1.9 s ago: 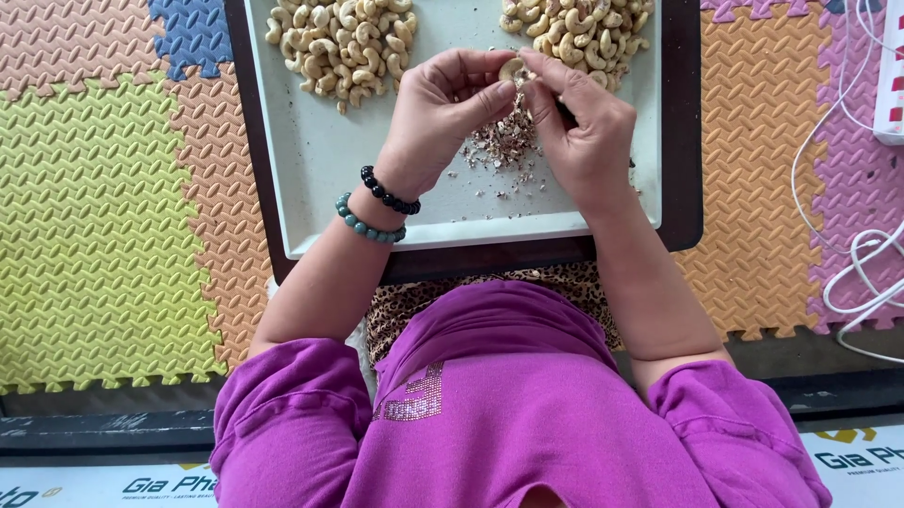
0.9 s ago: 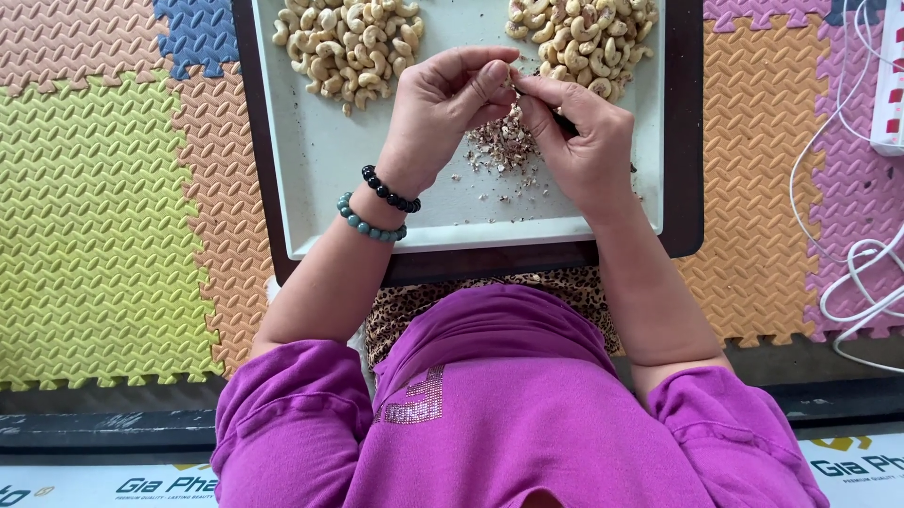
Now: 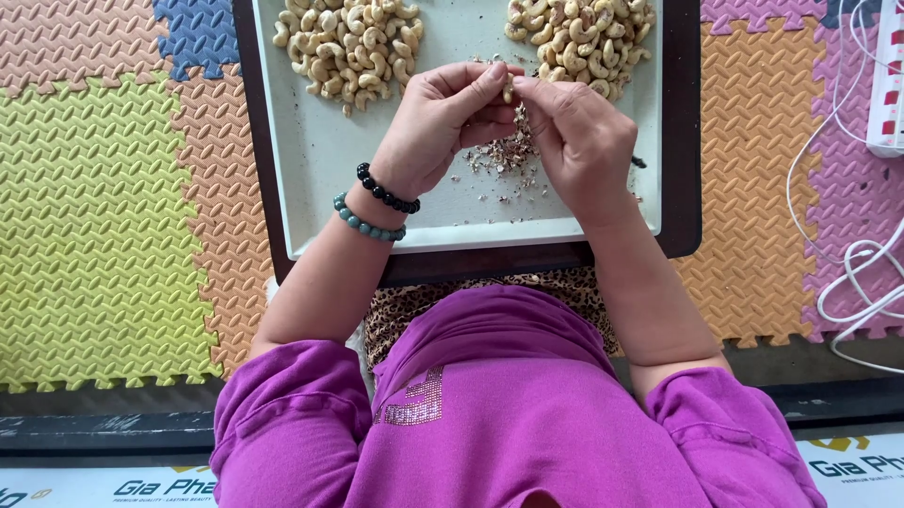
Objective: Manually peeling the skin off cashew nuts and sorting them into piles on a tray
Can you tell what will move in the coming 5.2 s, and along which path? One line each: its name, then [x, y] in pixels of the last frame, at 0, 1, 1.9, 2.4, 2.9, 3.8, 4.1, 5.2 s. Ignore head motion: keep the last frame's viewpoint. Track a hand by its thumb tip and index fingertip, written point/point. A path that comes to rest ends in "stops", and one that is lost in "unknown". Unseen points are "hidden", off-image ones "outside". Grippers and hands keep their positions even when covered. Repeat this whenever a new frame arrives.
small black-handled peeling knife: [568, 121] [578, 119] [571, 120] [572, 122] [594, 118] [570, 117] [569, 115] [574, 123]
left hand: [495, 75]/[516, 78] [495, 76]/[504, 60] [515, 102]/[509, 81] [502, 92]/[498, 79] [481, 31]/[495, 43] [508, 84]/[515, 56] [510, 90]/[514, 60] [509, 89]/[512, 50]
right hand: [526, 97]/[522, 80] [539, 93]/[538, 65] [538, 86]/[538, 65] [540, 86]/[541, 69] [561, 81]/[564, 58] [527, 99]/[526, 70] [527, 97]/[524, 71] [530, 98]/[537, 59]

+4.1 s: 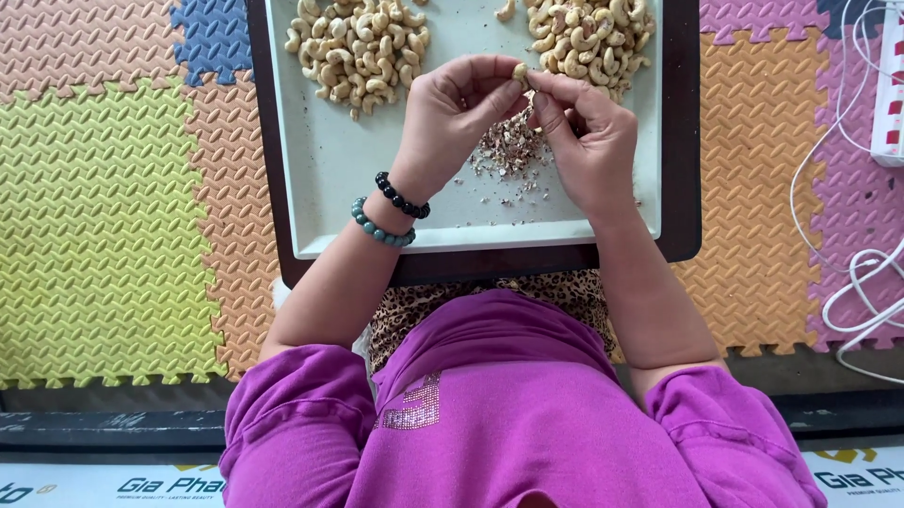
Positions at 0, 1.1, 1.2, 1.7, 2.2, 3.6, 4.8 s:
right hand: [532, 103]/[530, 77] [535, 104]/[542, 66] [533, 104]/[541, 65] [532, 105]/[545, 64] [540, 92]/[537, 59] stops

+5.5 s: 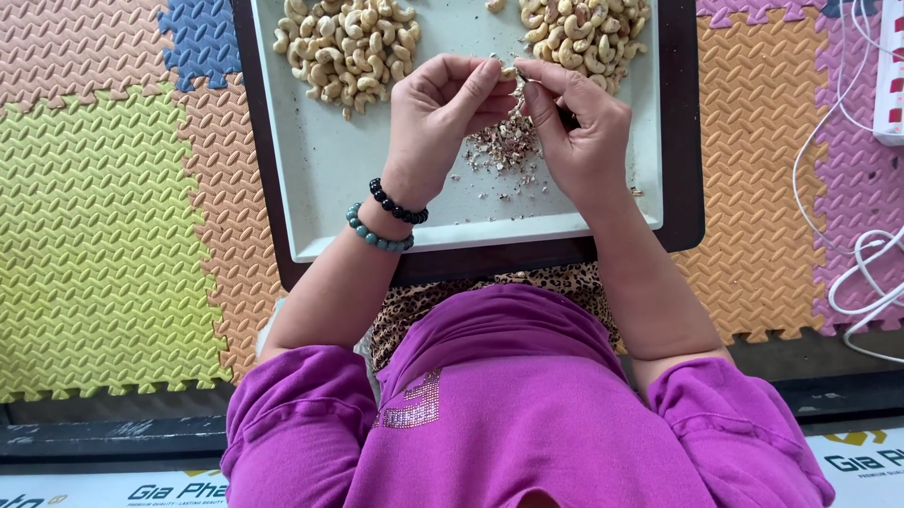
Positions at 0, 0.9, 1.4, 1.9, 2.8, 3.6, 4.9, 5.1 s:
small black-handled peeling knife: [565, 113] [561, 117] [553, 117] [561, 115] [550, 117] [593, 113] [556, 121] [557, 122]
cashew nut: [507, 71] [507, 70] [503, 78] [496, 84] [494, 95] hidden hidden hidden
cashew nut: [494, 4] [494, 4] [494, 4] hidden hidden [490, 19] [498, 69] [500, 70]
left hand: [488, 76]/[495, 77] [485, 75]/[490, 77] [489, 76]/[489, 80] [486, 76]/[491, 73] [485, 78]/[495, 88] [493, 17]/[486, 8] [492, 75]/[500, 56] [491, 75]/[502, 57]
right hand: [525, 91]/[520, 65] [518, 93]/[523, 62] [512, 97]/[515, 70] [517, 97]/[508, 80] [508, 96]/[502, 80] [560, 74]/[562, 50] [520, 96]/[514, 69] [520, 94]/[514, 68]

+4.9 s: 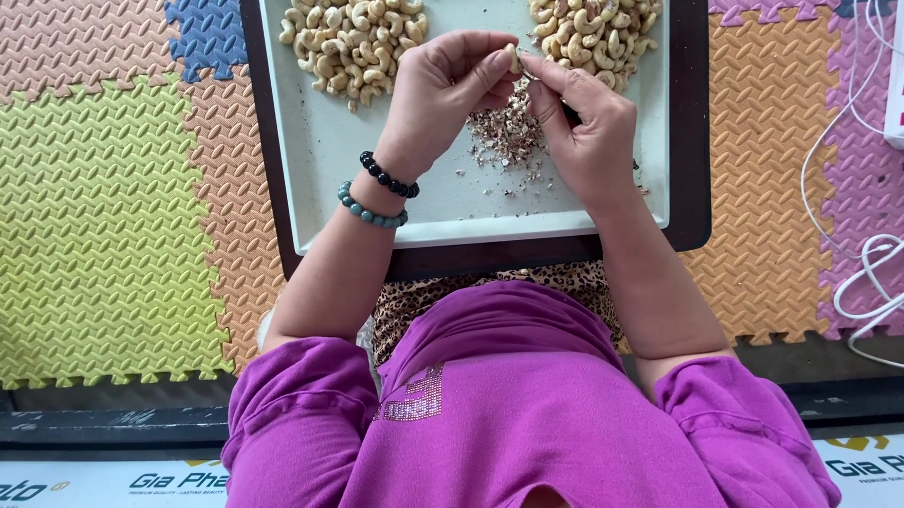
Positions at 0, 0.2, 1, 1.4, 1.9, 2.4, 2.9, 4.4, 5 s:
left hand: [505, 64]/[513, 45] [504, 64]/[516, 46] [515, 73]/[517, 43] [512, 73]/[518, 48] [505, 81]/[512, 61] [512, 81]/[520, 53] [517, 80]/[519, 42] [504, 67]/[515, 37] [494, 57]/[509, 47]
right hand: [533, 86]/[528, 58] [533, 85]/[528, 57] [534, 83]/[532, 50] [531, 81]/[529, 54] [521, 92]/[516, 70] [540, 80]/[533, 61] [530, 82]/[532, 46] [537, 80]/[545, 44] [537, 78]/[540, 44]

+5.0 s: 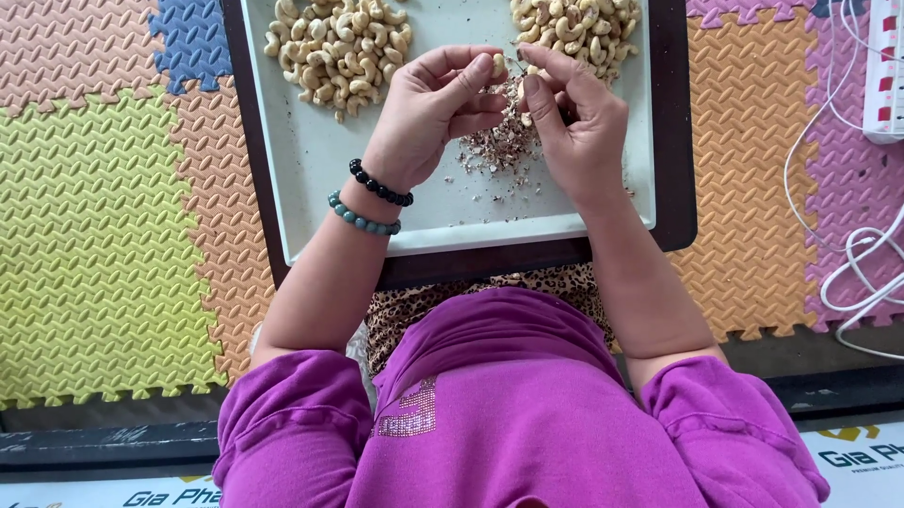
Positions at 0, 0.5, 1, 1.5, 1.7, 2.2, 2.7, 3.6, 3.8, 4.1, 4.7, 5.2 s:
small black-handled peeling knife: [565, 107] [565, 113] [558, 115] [572, 106] [568, 113] [607, 102] [604, 103] [565, 117] [564, 120] [568, 116] [568, 112] [576, 114]
left hand: [479, 67]/[495, 56] [500, 77]/[505, 53] [504, 90]/[504, 67] [493, 72]/[503, 76] [485, 59]/[502, 79] [402, 36]/[402, 10] [519, 103]/[519, 81] [513, 94]/[512, 43] [508, 94]/[509, 45] [502, 91]/[507, 45] [500, 94]/[514, 60] [505, 97]/[505, 50]
right hand: [522, 86]/[524, 53] [524, 84]/[524, 54] [518, 83]/[516, 62] [541, 76]/[537, 49] [531, 86]/[532, 58] [580, 62]/[582, 34] [575, 64]/[577, 36] [527, 90]/[526, 59] [523, 96]/[524, 65] [525, 93]/[528, 58] [527, 88]/[524, 72] [529, 93]/[537, 55]

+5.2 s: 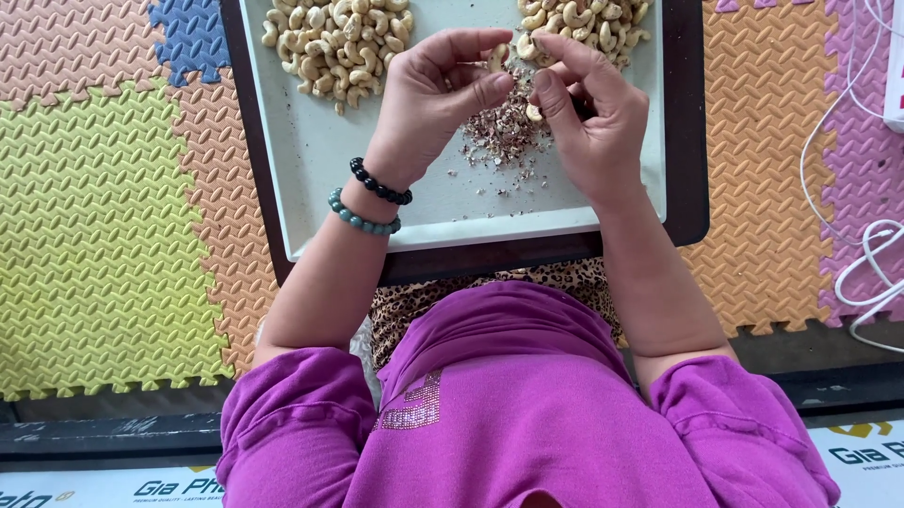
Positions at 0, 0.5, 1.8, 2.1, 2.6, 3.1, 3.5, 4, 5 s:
small black-handled peeling knife: [582, 104] [562, 103] [585, 102] [571, 108] [557, 102] [559, 106] [556, 103] [559, 105] [571, 105]
cashew nut: [497, 58] [508, 68] [312, 162] stops
cashew nut: hidden hidden hidden [472, 51] [505, 65] [503, 67] [505, 65] [508, 68] [511, 53]
left hand: [507, 86]/[507, 36] [517, 98]/[515, 47] [330, 33]/[321, 37] [463, 65]/[464, 39] [496, 87]/[494, 71] [498, 89]/[492, 76] [498, 87]/[492, 75] [497, 88]/[493, 77] [496, 61]/[500, 42]
right hand: [532, 82]/[540, 42] [520, 84]/[522, 57] [540, 69]/[540, 49] [524, 80]/[530, 53] [519, 80]/[517, 58] [520, 81]/[518, 59] [518, 82]/[518, 56] [526, 75]/[520, 55] [530, 82]/[527, 54]

